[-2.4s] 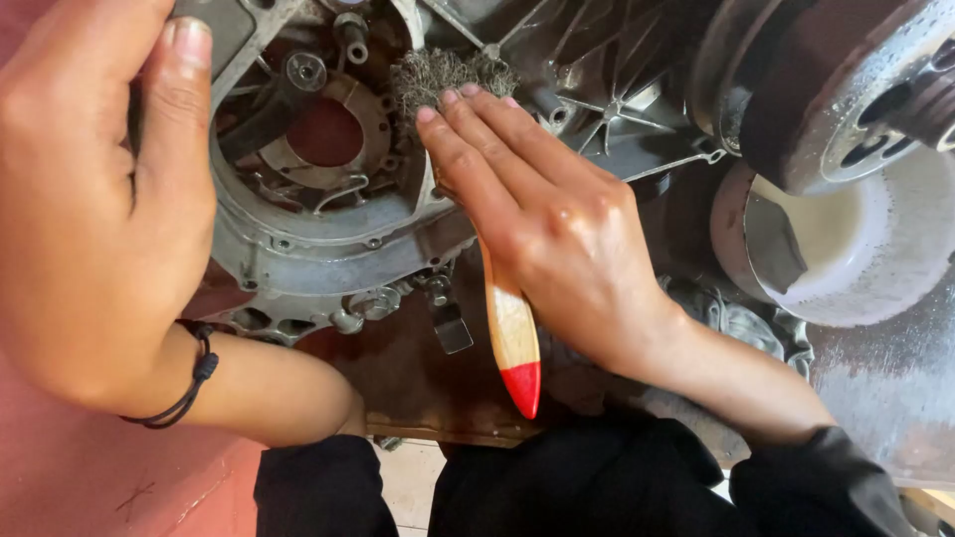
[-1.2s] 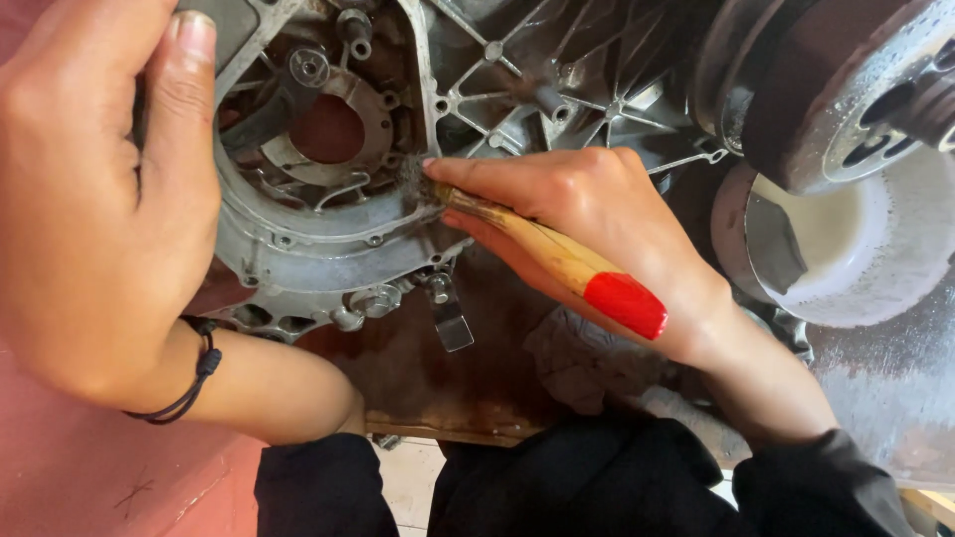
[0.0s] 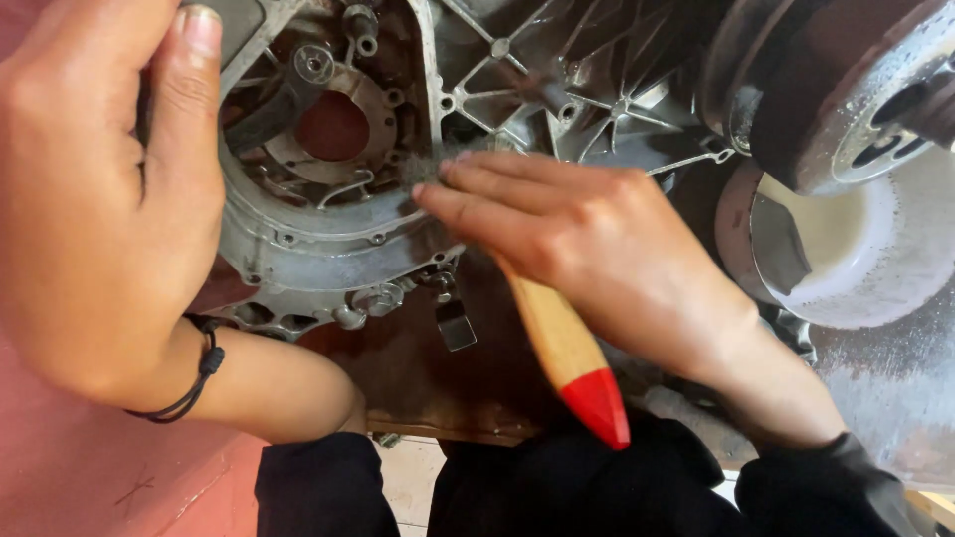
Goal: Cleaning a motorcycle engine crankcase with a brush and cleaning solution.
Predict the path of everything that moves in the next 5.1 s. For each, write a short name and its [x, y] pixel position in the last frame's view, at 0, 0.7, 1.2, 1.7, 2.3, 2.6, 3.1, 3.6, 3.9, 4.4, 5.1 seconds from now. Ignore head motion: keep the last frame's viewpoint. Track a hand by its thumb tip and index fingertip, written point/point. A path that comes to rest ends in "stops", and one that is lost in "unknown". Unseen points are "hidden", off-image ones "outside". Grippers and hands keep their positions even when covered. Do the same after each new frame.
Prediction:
wooden brush with red-tipped handle and frayed bristles: [534, 291] [470, 298] [493, 278] [453, 284] [445, 284] [457, 277] [510, 276] [625, 164] [533, 263] [551, 212] [514, 250]
left hand: [174, 61]/[200, 62] [178, 61]/[217, 60] [171, 73]/[200, 85] [170, 68]/[206, 56] [172, 70]/[212, 52] [174, 80]/[212, 63] [173, 82]/[206, 80] [179, 72]/[193, 88] [190, 80]/[204, 85] [176, 80]/[190, 90] [181, 81]/[198, 89]
right hand: [495, 240]/[432, 186] [472, 239]/[424, 180] [480, 219]/[429, 155] [457, 216]/[413, 162] [455, 214]/[412, 165] [467, 209]/[421, 154] [479, 243]/[473, 191] [520, 150]/[537, 87] [490, 270]/[460, 222] [487, 211]/[474, 153] [477, 240]/[445, 193]

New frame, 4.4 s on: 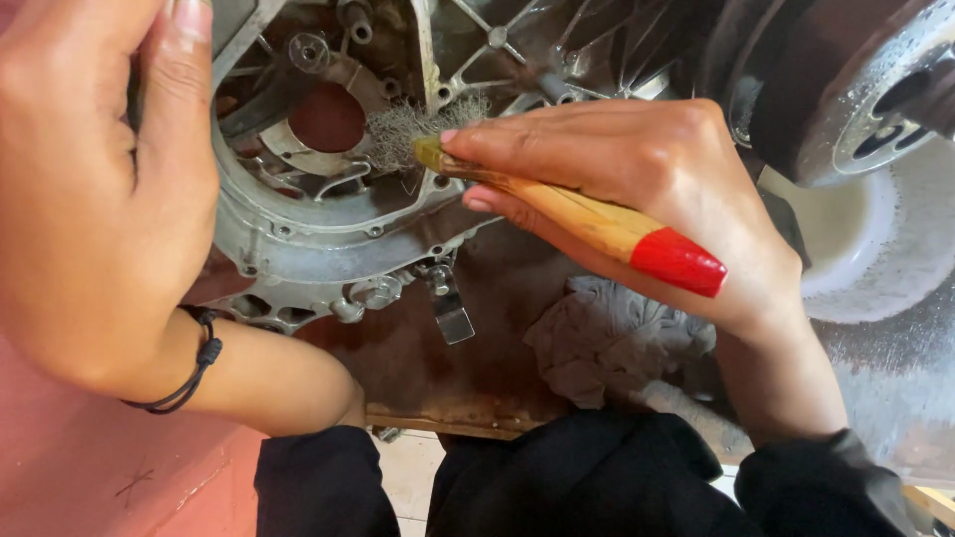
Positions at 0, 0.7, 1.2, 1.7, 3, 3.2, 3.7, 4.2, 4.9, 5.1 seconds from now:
wooden brush with red-tipped handle and frayed bristles: [545, 201] [509, 241] [528, 187] [465, 239] [612, 198] [602, 193] [581, 159] [528, 188] [816, 118] [845, 82]
left hand: [164, 66]/[179, 78] [169, 68]/[187, 77] [174, 61]/[192, 79] [176, 27]/[194, 8] [180, 56]/[213, 35] [163, 55]/[208, 34] [150, 68]/[184, 52] [186, 63]/[198, 66] [156, 82]/[173, 45] [162, 72]/[173, 38]
right hand: [480, 201]/[467, 141] [470, 230]/[438, 183] [462, 184]/[447, 129] [437, 209]/[408, 136] [521, 164]/[515, 95] [512, 190]/[502, 132] [540, 117]/[526, 46] [494, 147]/[492, 70] [766, 105]/[767, 64] [891, 47]/outside

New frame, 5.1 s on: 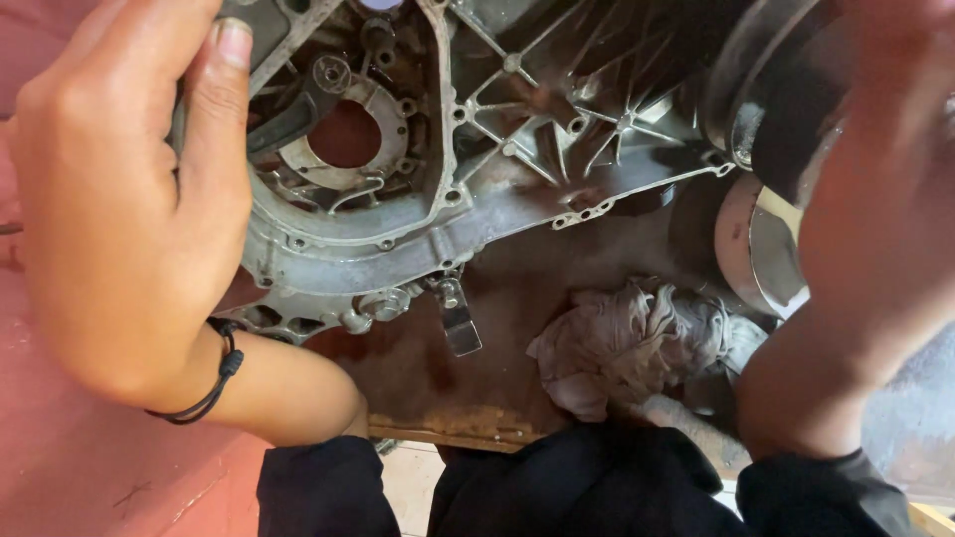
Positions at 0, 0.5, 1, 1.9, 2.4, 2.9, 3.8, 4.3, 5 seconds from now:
wooden brush with red-tipped handle and frayed bristles: [840, 104] [918, 7] [846, 104] hidden hidden [760, 167] [562, 193] [637, 139] [620, 173]
left hand: [201, 88]/[214, 57] [184, 91]/[202, 51] [199, 95]/[215, 61] [203, 38]/[196, 0] [192, 68]/outside [208, 40]/outside [207, 56]/outside [213, 56]/outside [210, 37]/outside
right hand: [882, 72]/[860, 4] [807, 72]/[775, 42] [835, 94]/[820, 44] unknown

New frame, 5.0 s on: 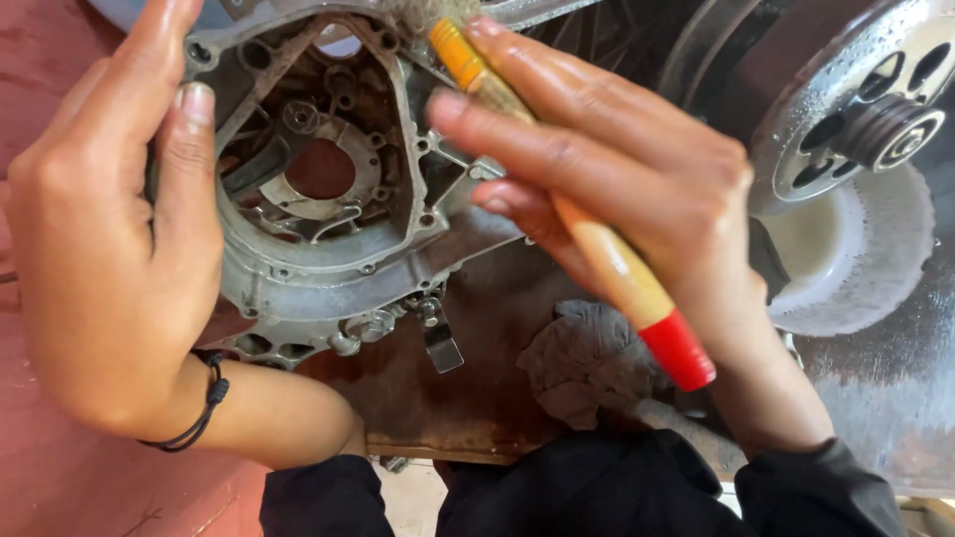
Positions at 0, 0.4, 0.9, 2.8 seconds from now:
wooden brush with red-tipped handle and frayed bristles: [555, 194] [485, 231] [506, 225] [626, 213]
left hand: [178, 101]/[175, 12] [180, 103]/[187, 1] [177, 90]/outside [319, 312]/[205, 64]
right hand: [465, 181]/[449, 96] [441, 254]/[417, 195] [459, 248]/[432, 185] [550, 172]/[569, 97]

